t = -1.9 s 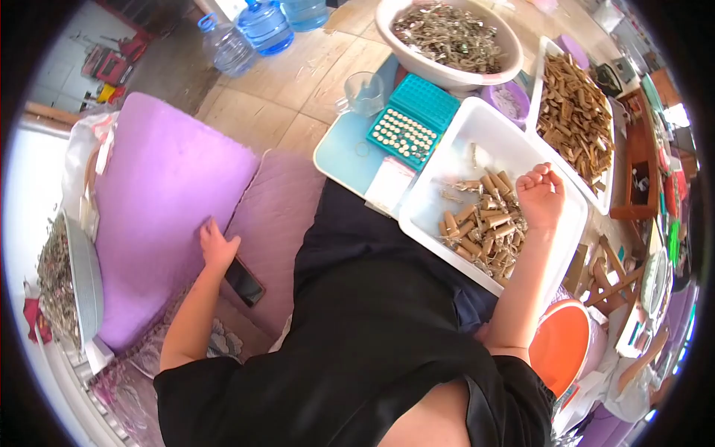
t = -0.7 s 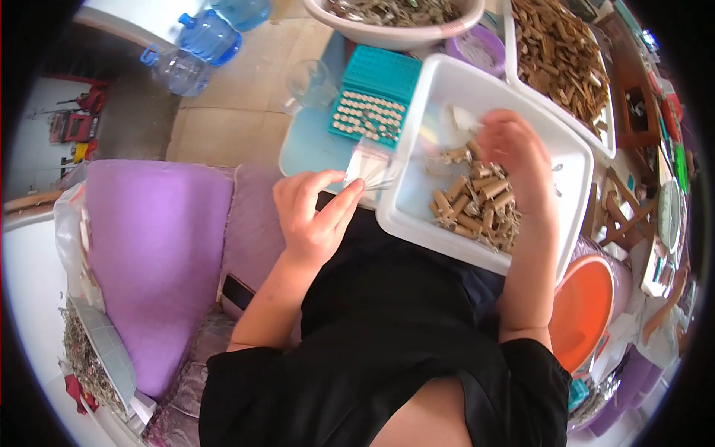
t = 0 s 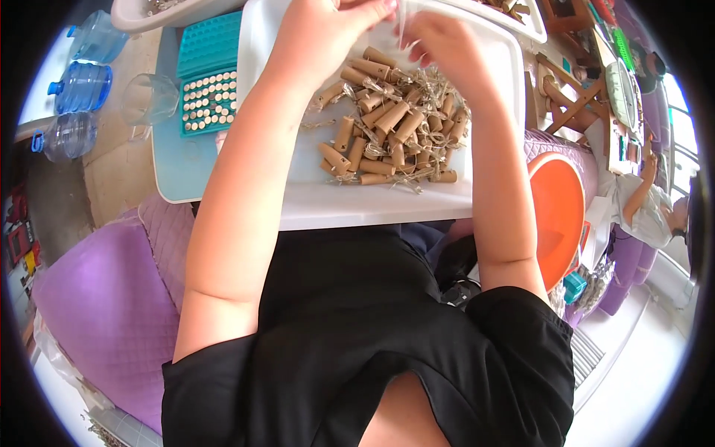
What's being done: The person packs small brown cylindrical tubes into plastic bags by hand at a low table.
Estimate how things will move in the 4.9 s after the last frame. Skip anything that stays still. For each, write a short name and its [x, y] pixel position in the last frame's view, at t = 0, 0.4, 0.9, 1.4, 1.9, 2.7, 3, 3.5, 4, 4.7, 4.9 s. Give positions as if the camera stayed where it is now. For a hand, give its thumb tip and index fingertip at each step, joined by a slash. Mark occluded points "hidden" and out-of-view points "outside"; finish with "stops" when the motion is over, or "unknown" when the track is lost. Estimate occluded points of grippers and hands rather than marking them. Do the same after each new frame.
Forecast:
small clear plastic bag: [399, 22] [372, 14] [358, 10] [406, 51] [412, 60] [406, 62] [408, 51] [401, 47] [392, 29] [402, 51] [414, 57]
brown tube with wire bundle: [380, 58] [384, 51] [416, 34] [412, 31] [415, 44] [419, 49] [419, 44] [403, 45] [389, 47] [404, 59] [415, 61]
left hand: [392, 12]/[400, 11] [362, 1]/[367, 4] [364, 0]/[377, 2] [398, 52]/[402, 51] [401, 63]/[401, 64] [405, 67]/[400, 69] [420, 70]/[409, 63] [418, 69]/[410, 54] [400, 10]/[411, 9] [397, 35]/[403, 25] [400, 45]/[410, 39]
right hand: [404, 27]/[395, 27] [394, 68]/[392, 50] [418, 48]/[421, 31] [414, 41]/[415, 32] [412, 39]/[406, 28] [433, 36]/[428, 27] [428, 28]/[425, 24] [408, 34]/[412, 29] [394, 39]/[402, 22] [409, 30]/[414, 19] [450, 19]/[452, 17]

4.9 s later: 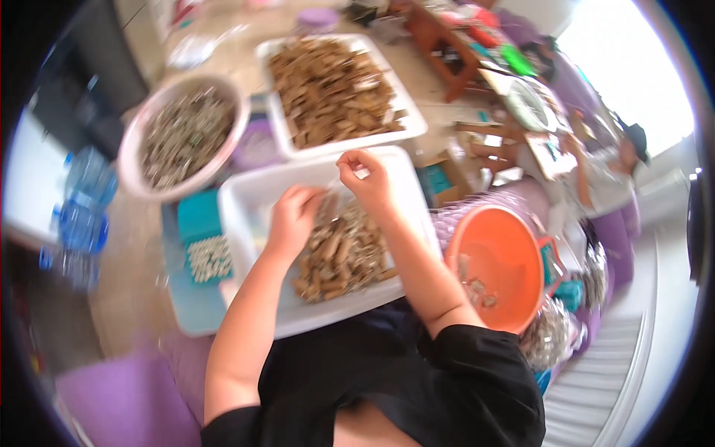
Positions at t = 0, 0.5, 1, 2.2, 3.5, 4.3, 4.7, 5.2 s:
small clear plastic bag: [328, 203] [327, 198] [306, 196] [311, 203] stops
brown tube with wire bundle: [328, 207] [334, 200] [308, 199] [313, 205] [312, 207] [310, 204] [312, 205] [317, 207]
left hand: [317, 198]/[322, 191] [314, 192]/[323, 188] [290, 187]/[298, 182] [296, 192]/[302, 184] [289, 193]/[293, 180] [284, 192]/[289, 183] [284, 194]/[289, 185] [296, 193]/[301, 180]
right hand: [341, 166]/[343, 163] [490, 162]/[496, 152] [314, 195]/[314, 186] [321, 194]/[319, 191] [322, 191]/[311, 187] [322, 186]/[312, 183] [322, 186]/[311, 181] [327, 185]/[320, 179]

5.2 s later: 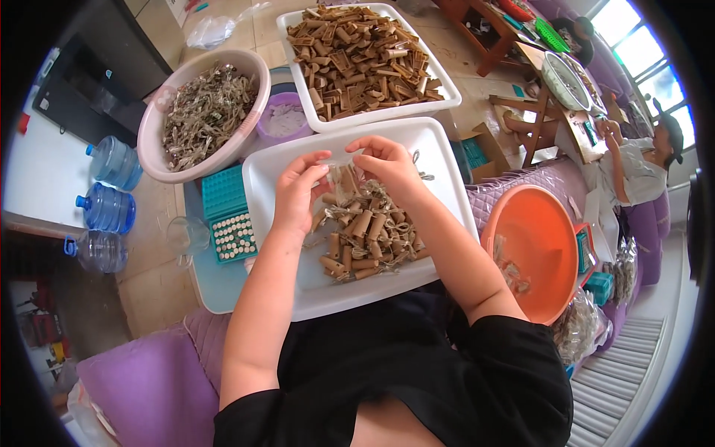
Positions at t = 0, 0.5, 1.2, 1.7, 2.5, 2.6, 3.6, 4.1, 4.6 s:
small clear plastic bag: [341, 178] [342, 179] [348, 188] [343, 195] [347, 190] [348, 190] [349, 186] stops
brown tube with wire bundle: [346, 181] [348, 181] [351, 187] [348, 190] [352, 188] stops
left hand: [323, 167]/[328, 153] [320, 167]/[323, 156] [321, 174]/[324, 173] [319, 184]/[321, 186] [312, 164]/[321, 168] [316, 162]/[324, 166] [334, 174]/[338, 173] [327, 170]/[338, 168] [344, 172]/[349, 169]
right hand: [357, 158]/[349, 152] [358, 157]/[352, 155] [363, 161]/[364, 164] [362, 170]/[363, 177] [370, 169]/[371, 176] [371, 169]/[371, 176] [368, 165]/[367, 171] [375, 159]/[375, 164] [369, 162]/[363, 168]

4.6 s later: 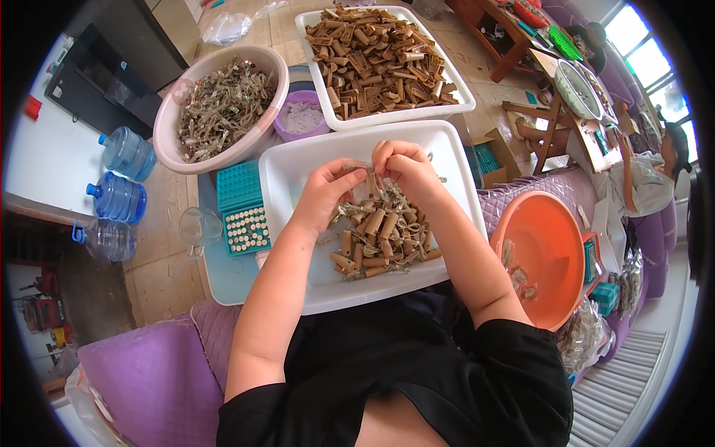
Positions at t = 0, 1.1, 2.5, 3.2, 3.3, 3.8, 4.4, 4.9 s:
small clear plastic bag: [366, 179] [363, 169] [492, 162] hidden hidden hidden hidden hidden
brown tube with wire bundle: [372, 182] [364, 172] [493, 164] hidden hidden hidden hidden hidden
small clear plastic bag: hidden hidden hidden [285, 275] [285, 275] [273, 277] [331, 268] [315, 200]
left hand: [362, 170]/[366, 167] [355, 163]/[357, 159] [340, 169]/[343, 165] [280, 256]/[274, 250] [280, 259]/[274, 254] [268, 274]/[263, 274] [323, 273]/[322, 260] [310, 191]/[313, 187]
right hand: [386, 161]/[380, 167] [376, 155]/[372, 159] [503, 148]/[498, 150] [520, 208]/[518, 201] [508, 203]/[507, 197] [507, 192]/[503, 190] [342, 259]/[338, 251] [361, 215]/[353, 209]

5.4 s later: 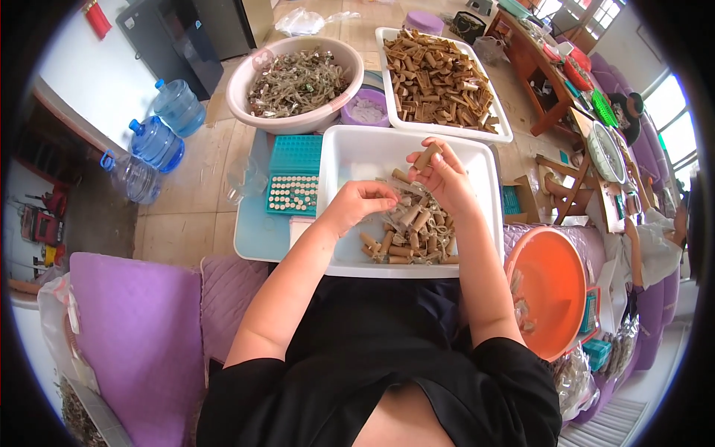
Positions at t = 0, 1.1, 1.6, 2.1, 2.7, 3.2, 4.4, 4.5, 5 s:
small clear plastic bag: [400, 201] [387, 179] [380, 197] [389, 188] [391, 192] [394, 195] [385, 194] [381, 196] [377, 187]
brown tube with wire bundle: [426, 156] [400, 173] [420, 160] [410, 179] [409, 180] [399, 177] [396, 182] [390, 185] [385, 182]
left hand: [393, 204]/[395, 201] [383, 185]/[385, 182] [378, 190]/[377, 186] [384, 199]/[382, 189] [384, 204]/[382, 195] [391, 205]/[387, 192] [384, 180]/[388, 173] [381, 178]/[385, 173] [366, 174]/[371, 171]
right hand: [435, 155]/[427, 142] [397, 176]/[395, 166] [430, 163]/[430, 155] [411, 180]/[410, 171] [415, 178]/[415, 170] [407, 187]/[405, 181] [388, 195]/[390, 176] [388, 195]/[390, 177] [382, 194]/[387, 175]

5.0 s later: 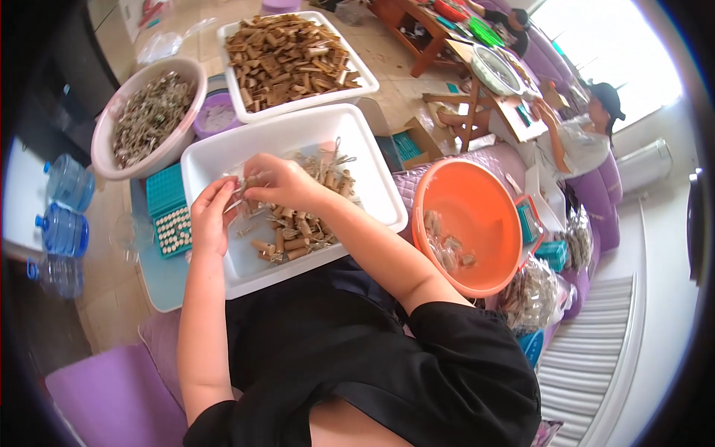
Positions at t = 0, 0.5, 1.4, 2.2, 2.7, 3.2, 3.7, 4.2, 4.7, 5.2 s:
small clear plastic bag: [242, 192] [235, 186] [245, 209] [246, 203] [249, 193] [255, 191] [258, 193] [260, 193] [259, 186] [255, 193]
brown tube with wire bundle: [252, 182] [243, 186] hidden [255, 194] [260, 184] stops
left hand: [228, 184]/[234, 178] [221, 184]/[225, 177] [233, 188]/[235, 181] [237, 189]/[243, 186] [238, 180]/[246, 176] [237, 178]/[243, 173] [246, 183]/[252, 176] [251, 185]/[254, 177] [250, 179]/[248, 173] [257, 190]/[252, 177]
right hand: [250, 197]/[249, 175] [250, 205]/[243, 168] [246, 191]/[243, 180] [358, 108]/[354, 106] [301, 149]/[297, 140] [259, 179]/[263, 179] [266, 174]/[267, 176] [270, 177]/[272, 170] [270, 171]/[261, 151] [264, 175]/[260, 176]

